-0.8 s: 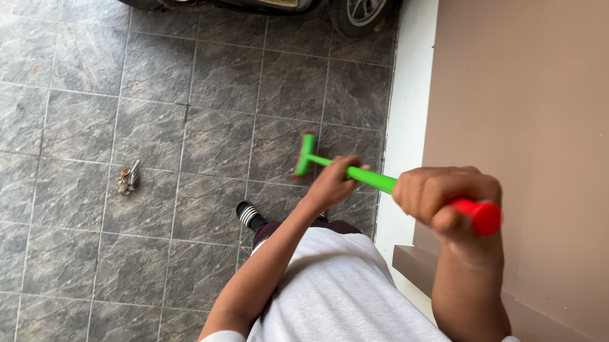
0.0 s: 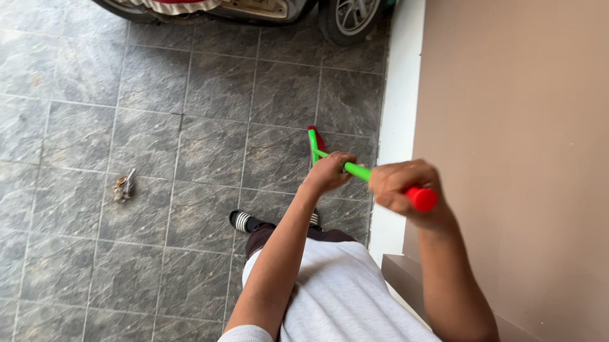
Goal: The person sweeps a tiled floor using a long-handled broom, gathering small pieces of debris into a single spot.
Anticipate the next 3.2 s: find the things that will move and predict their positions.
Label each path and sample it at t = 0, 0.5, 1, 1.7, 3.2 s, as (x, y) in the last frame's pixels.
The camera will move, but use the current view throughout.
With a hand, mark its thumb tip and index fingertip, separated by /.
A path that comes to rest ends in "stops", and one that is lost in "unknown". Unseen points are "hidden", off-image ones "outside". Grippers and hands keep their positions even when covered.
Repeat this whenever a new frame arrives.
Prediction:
green and red long-handled broom: (352, 169) (267, 164) (202, 172) (335, 163) (229, 162)
left hand: (356, 170)/(352, 165) (275, 170)/(272, 164) (220, 171)/(213, 175) (358, 167)/(354, 164) (254, 164)/(250, 159)
right hand: (377, 197)/(393, 203) (293, 168)/(311, 179) (228, 173)/(230, 186) (333, 176)/(336, 190) (239, 158)/(262, 172)

